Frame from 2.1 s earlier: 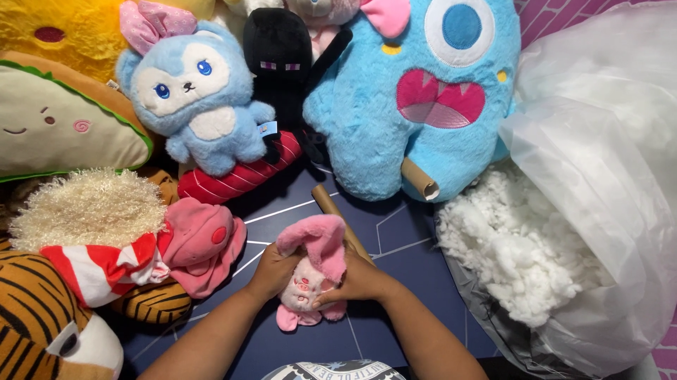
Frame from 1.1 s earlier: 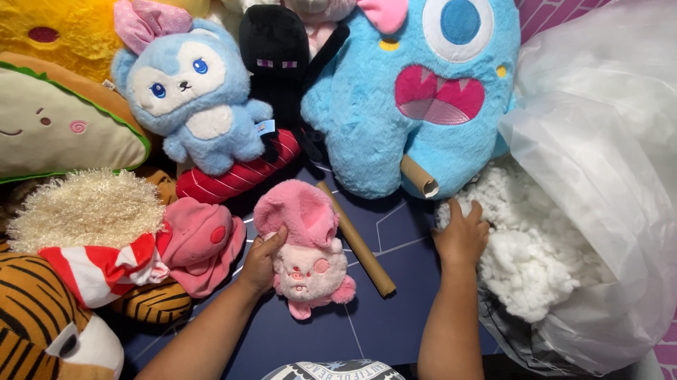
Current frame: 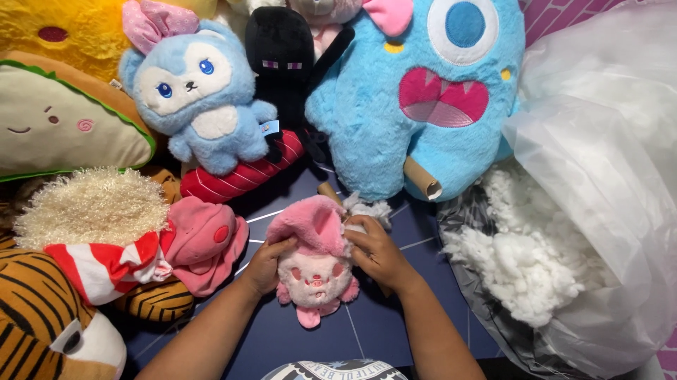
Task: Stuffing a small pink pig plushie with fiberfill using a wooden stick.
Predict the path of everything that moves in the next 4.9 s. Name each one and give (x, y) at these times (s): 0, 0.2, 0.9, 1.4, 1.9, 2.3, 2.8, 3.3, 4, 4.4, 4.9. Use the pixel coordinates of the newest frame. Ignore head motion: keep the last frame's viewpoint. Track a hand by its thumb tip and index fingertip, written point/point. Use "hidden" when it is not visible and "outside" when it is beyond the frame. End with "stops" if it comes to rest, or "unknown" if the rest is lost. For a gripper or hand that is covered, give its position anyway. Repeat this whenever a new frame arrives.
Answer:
small pink pig plushie: (313, 262) (313, 267) (306, 273) (301, 275) (300, 288) (299, 262) (302, 270) (303, 277) (300, 267) (299, 272) (319, 245)
long brown cardboard tube stick: (330, 194) (330, 194) (330, 194) (330, 194) (330, 194) (337, 220) hidden hidden (380, 281) stops
small white fiberfill clump: (367, 212) (363, 213) (383, 227) stops
left hand: (296, 238)/(300, 229) (298, 241)/(308, 237) (290, 231)/(308, 231) (279, 213)/(299, 211) (296, 234)/(310, 219) (250, 218)/(274, 209) (269, 228)/(291, 221) (279, 231)/(299, 228) (261, 235)/(281, 228) (277, 233)/(289, 215) (305, 250)/(307, 219)
right hand: (353, 245)/(339, 238) (349, 242)/(334, 240) (308, 295)/(316, 250) (306, 279)/(320, 267) (307, 319)/(324, 295) (336, 250)/(338, 211) (309, 285)/(311, 240) (296, 304)/(314, 281) (316, 248)/(318, 244) (297, 304)/(311, 282) (311, 263)/(318, 244)

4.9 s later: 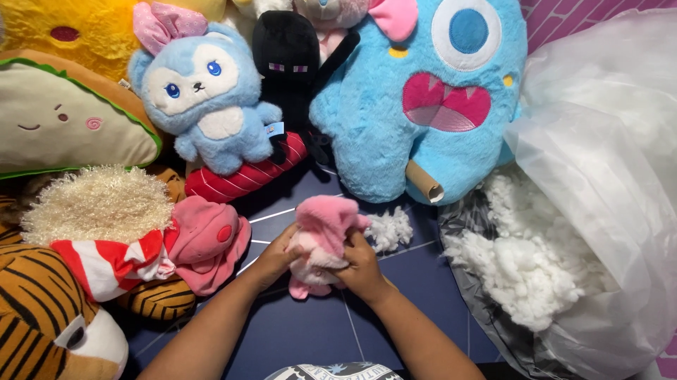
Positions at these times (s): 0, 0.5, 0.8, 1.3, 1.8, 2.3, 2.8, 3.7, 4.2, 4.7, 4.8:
handful of white fiberfill: hidden hidden hidden hidden hidden hidden hidden hidden hidden (504, 204) (479, 206)
left hand: (307, 251)/(308, 220) (320, 274)/(316, 246) (322, 276)/(320, 248) (317, 285)/(319, 256) (318, 279)/(321, 255) (314, 259)/(314, 244) (318, 264)/(317, 249) (313, 242)/(316, 242) (305, 241)/(311, 236) (305, 237)/(307, 231) (300, 234)/(304, 230)
right hand: (313, 264)/(320, 245) (317, 279)/(332, 256) (311, 268)/(326, 243) (319, 279)/(331, 266) (332, 260)/(349, 251) (383, 219)/(374, 217) (330, 289)/(331, 252) (331, 266)/(347, 253) (536, 223)/(591, 231) (508, 213)/(517, 203) (488, 207)/(488, 205)

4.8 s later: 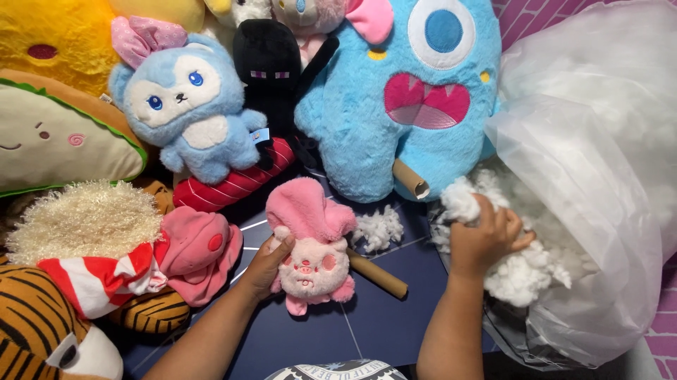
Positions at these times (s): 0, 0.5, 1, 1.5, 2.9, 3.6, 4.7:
small pink pig plushie: (311, 248) (308, 247) (315, 258) (307, 273) (302, 283) (300, 279) (298, 280)
handful of white fiberfill: (463, 201) (360, 229) (351, 221) (331, 227) (331, 234) (328, 226) (336, 230)
left hand: (291, 238)/(294, 234) (289, 240)/(294, 232) (297, 257)/(299, 242) (299, 264)/(303, 247) (284, 238)/(303, 238) (277, 234)/(294, 232) (275, 232)/(295, 234)
right hand: (473, 201)/(471, 199) (350, 250)/(351, 212) (351, 256)/(340, 253) (318, 280)/(314, 247) (309, 286)/(325, 279) (327, 247)/(330, 234) (309, 301)/(314, 275)

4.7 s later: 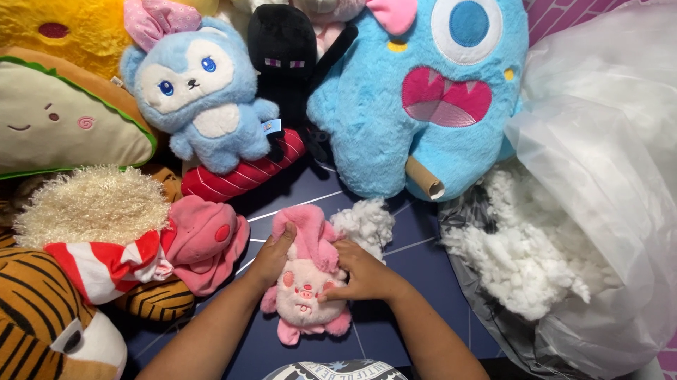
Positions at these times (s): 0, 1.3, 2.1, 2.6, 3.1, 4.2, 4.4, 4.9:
left hand: (287, 224)/(306, 227) (282, 225)/(303, 229) (281, 228)/(308, 227) (276, 227)/(303, 225) (276, 226)/(305, 226) (278, 231)/(302, 230) (268, 228)/(295, 221) (281, 229)/(301, 229)
right hand: (320, 297)/(325, 270) (346, 250)/(353, 230) (331, 256)/(322, 252) (339, 264)/(327, 268) (340, 255)/(341, 272) (309, 305)/(326, 289) (310, 290)/(314, 258) (306, 303)/(297, 269)

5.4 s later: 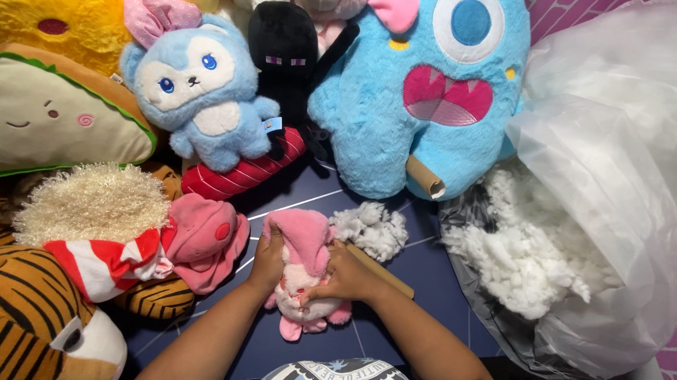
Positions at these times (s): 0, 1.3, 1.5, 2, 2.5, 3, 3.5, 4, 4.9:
small pink pig plushie: (305, 274) (316, 248) (316, 245) (317, 244) (313, 238) (317, 263) (303, 289) (309, 275) (304, 278)
handful of white fiberfill: (351, 226) (351, 226) (367, 220) (364, 217) (385, 234) (335, 240) (307, 266) (316, 243) (320, 254)
left hand: (271, 227)/(294, 222) (312, 261)/(303, 221) (313, 255)/(303, 220) (309, 246)/(301, 218) (306, 242)/(295, 215) (315, 273)/(313, 235) (300, 254)/(326, 225) (295, 224)/(310, 228) (294, 225)/(311, 206)
right hand: (301, 306)/(320, 281) (335, 254)/(336, 235) (362, 214)/(375, 203) (364, 228)/(359, 215) (402, 238)/(401, 240) (339, 244)/(340, 228) (322, 282)/(319, 265) (329, 244)/(332, 223) (338, 271)/(318, 251)

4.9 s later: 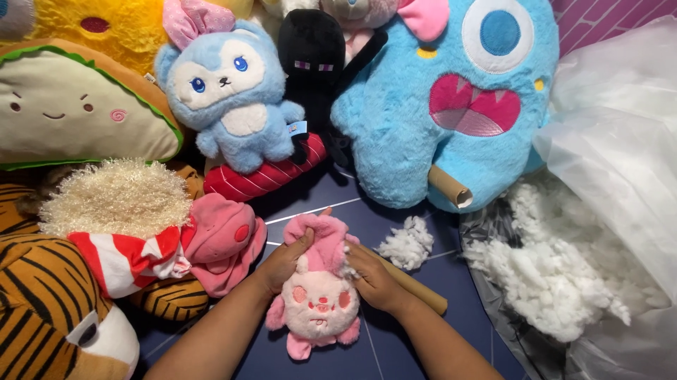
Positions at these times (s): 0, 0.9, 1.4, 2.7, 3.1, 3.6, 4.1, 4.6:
small pink pig plushie: (319, 286) (322, 297) (329, 282) (319, 284) (317, 280) (316, 276) (320, 271) (322, 286)
left hand: (311, 232)/(327, 214) (335, 241)/(348, 234) (318, 233)/(329, 229) (313, 233)/(322, 229) (311, 220)/(319, 221) (304, 223)/(314, 217) (300, 223)/(311, 220) (315, 235)/(322, 232)
right hand: (353, 280)/(333, 259) (346, 268)/(337, 275) (350, 247)/(366, 244) (329, 305)/(339, 285) (329, 276)/(335, 264) (323, 308)/(326, 258) (327, 279)/(334, 249) (321, 283)/(328, 262)

